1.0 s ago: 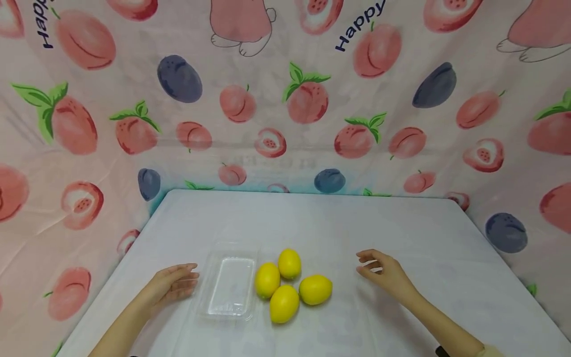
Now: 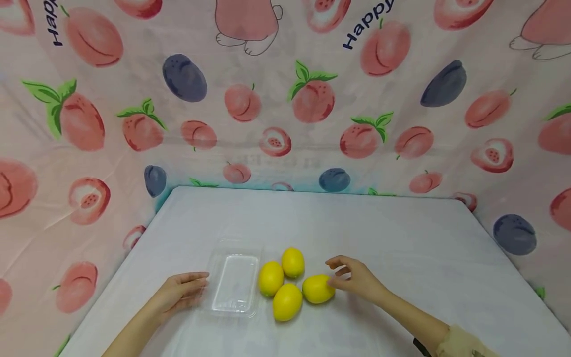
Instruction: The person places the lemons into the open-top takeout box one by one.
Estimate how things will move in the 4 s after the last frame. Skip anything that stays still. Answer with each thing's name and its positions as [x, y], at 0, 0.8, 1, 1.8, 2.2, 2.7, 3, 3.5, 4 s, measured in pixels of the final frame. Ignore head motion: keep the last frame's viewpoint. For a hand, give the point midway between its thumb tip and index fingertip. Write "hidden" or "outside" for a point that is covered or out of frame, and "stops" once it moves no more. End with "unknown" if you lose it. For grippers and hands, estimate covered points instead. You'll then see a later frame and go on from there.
yellow lemon: [319, 289] [318, 290] [317, 293] [318, 293] [319, 289] [322, 283] [320, 278] [317, 269] [311, 262]
right hand: [327, 272] [318, 286] [316, 289] [316, 292] [316, 288] [319, 278] [319, 273] [315, 263] [309, 257]

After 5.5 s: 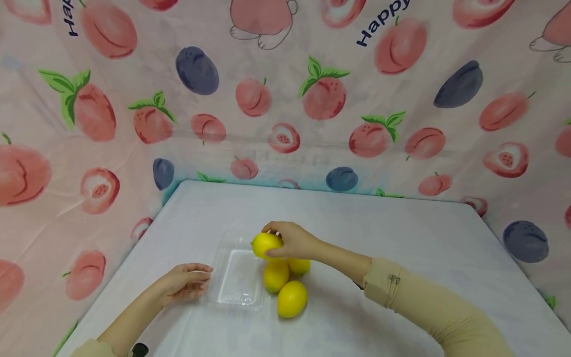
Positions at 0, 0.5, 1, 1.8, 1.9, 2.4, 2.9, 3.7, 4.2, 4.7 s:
yellow lemon: [267, 246] [250, 245] [239, 242] [232, 251] [232, 251] [232, 255] [234, 254] stops
right hand: [266, 244] [249, 244] [239, 242] [231, 251] [230, 251] [234, 254] [237, 252] [238, 252] [243, 250] [251, 250]

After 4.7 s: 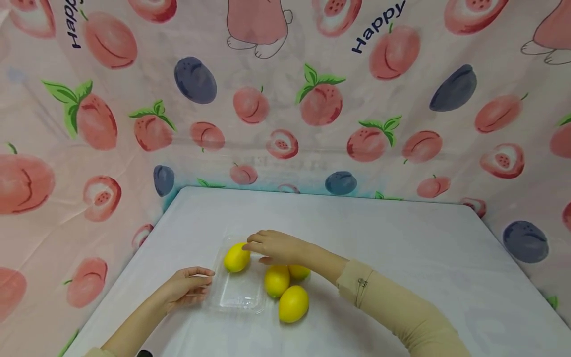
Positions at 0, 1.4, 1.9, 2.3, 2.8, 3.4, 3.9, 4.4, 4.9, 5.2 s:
yellow lemon: [299, 271] [299, 271] [299, 271] [299, 271] [297, 263] [298, 262] [299, 261] [300, 253] [296, 248] [292, 249]
right hand: [253, 255] [299, 253] [302, 258] [301, 259] [296, 264] [299, 262] [301, 261] [303, 254] [298, 246] [293, 247]

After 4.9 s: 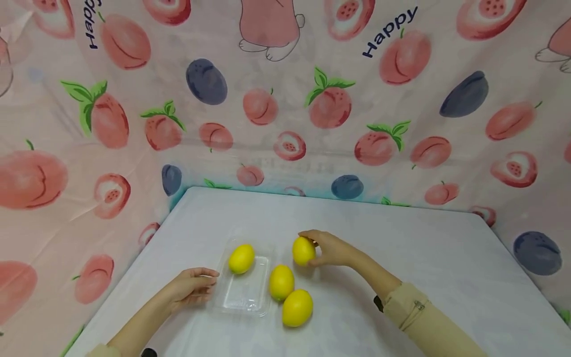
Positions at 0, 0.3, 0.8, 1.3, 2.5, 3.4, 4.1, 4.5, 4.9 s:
yellow lemon: [303, 251] [299, 252] [288, 257] [274, 268] [237, 286] [231, 289] stops
right hand: [304, 249] [299, 250] [288, 254] [273, 266] [237, 285] [231, 288] stops

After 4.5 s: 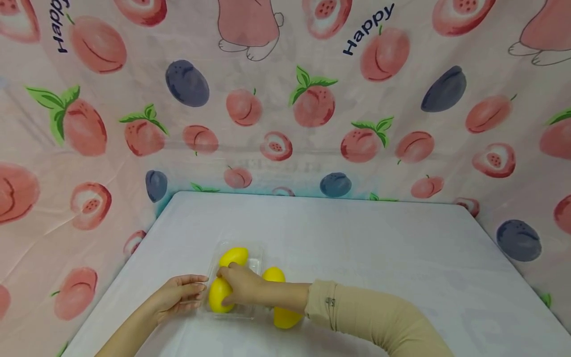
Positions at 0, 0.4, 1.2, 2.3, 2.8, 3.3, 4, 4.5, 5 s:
right hand: [222, 291] [221, 291] [225, 288] [245, 285] [270, 273] [286, 277] [290, 296] [289, 304] [286, 306]

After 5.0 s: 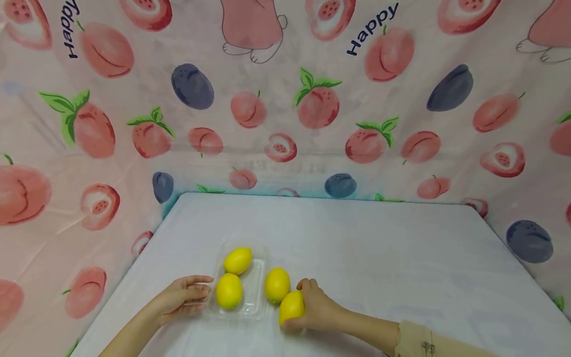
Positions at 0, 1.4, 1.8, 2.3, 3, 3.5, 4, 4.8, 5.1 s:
yellow lemon: [293, 309] [304, 308] [306, 299] [304, 288] [298, 274] [289, 270] [275, 261] [260, 258] [257, 259]
right hand: [291, 307] [301, 303] [303, 295] [302, 283] [296, 269] [288, 264] [274, 257] [259, 255] [256, 256]

